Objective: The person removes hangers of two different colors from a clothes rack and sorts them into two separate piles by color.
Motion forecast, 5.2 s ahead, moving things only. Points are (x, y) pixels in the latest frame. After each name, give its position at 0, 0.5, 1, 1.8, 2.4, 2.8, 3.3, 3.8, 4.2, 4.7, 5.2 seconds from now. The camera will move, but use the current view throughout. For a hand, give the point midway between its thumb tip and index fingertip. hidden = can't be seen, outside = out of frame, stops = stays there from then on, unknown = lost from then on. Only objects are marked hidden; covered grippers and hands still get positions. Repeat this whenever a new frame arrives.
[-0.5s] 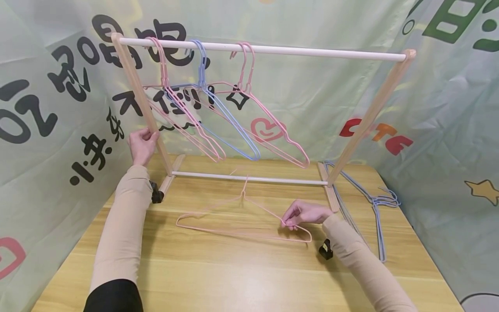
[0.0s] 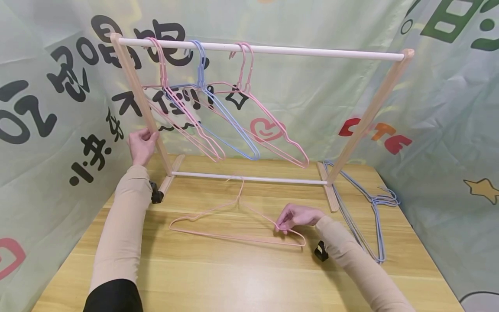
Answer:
pink wire hanger: (252, 117) (252, 117) (252, 117) (252, 117) (258, 116) (260, 115) (261, 114) (262, 114) (264, 114) (270, 115) (279, 116)
right hand: (283, 233) (277, 231) (295, 157) (291, 139) (301, 138) (302, 136) (304, 139) (307, 142) (311, 138) (317, 139) (323, 145)

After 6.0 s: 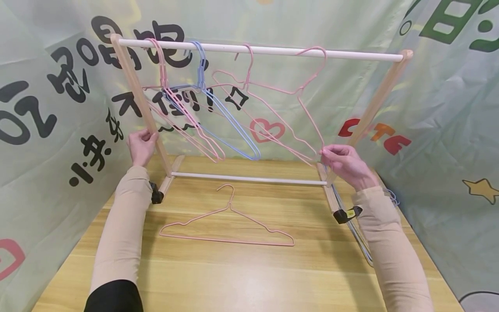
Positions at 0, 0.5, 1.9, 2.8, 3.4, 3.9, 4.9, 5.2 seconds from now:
pink wire hanger: (285, 117) (293, 146) (247, 215) (232, 228) stops
right hand: (328, 153) (327, 172) (297, 222) (283, 226) (309, 138) (298, 141) (302, 139) (304, 138)

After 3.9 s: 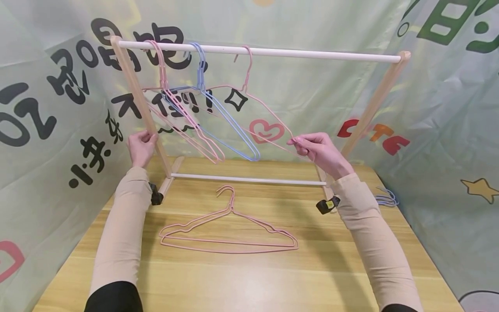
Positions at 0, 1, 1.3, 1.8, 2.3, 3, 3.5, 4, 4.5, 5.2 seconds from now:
pink wire hanger: (249, 116) (250, 116) (251, 114) (252, 110) (254, 107) (256, 107) (259, 108) (266, 110) (285, 117) (288, 110)
right hand: (297, 141) (302, 139) (303, 139) (306, 137) (308, 135) (312, 136) (315, 137) (323, 140) (341, 145) (347, 147)

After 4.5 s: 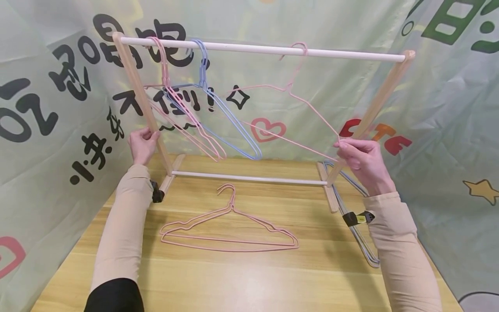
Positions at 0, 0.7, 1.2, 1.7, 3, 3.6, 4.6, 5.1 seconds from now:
pink wire hanger: (287, 116) (290, 109) (293, 151) (281, 181) (231, 226) stops
blue wire hanger: (214, 114) (214, 114) (214, 114) (214, 114) (214, 114) (214, 114) (218, 115) (233, 115)
right hand: (343, 145) (349, 147) (342, 177) (334, 205) (284, 232) (288, 206) (256, 136) (274, 139)

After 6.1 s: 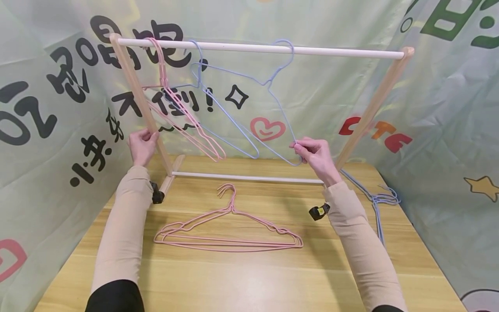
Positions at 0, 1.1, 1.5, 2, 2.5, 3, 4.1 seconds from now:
blue wire hanger: (256, 111) (262, 109) (269, 120) (301, 128) (360, 137) (403, 150) (380, 199)
right hand: (295, 146) (296, 150) (306, 161) (332, 175) (371, 193) (395, 208) (399, 235)

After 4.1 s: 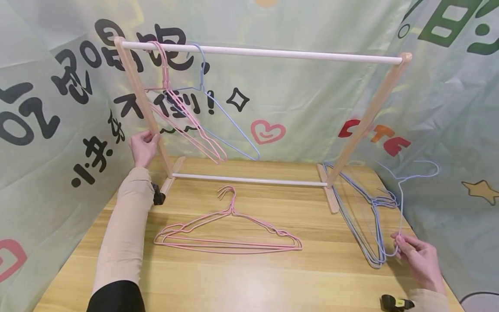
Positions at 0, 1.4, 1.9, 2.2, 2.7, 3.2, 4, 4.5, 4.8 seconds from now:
blue wire hanger: (380, 201) (367, 211) stops
blue wire hanger: (211, 116) (211, 116) (211, 116) (211, 116) (209, 116) (216, 116) (225, 112) (231, 110) (231, 115)
right hand: (399, 237) (385, 226) (288, 163) (260, 151) (252, 153) (262, 156) (272, 163) (275, 165) (275, 168)

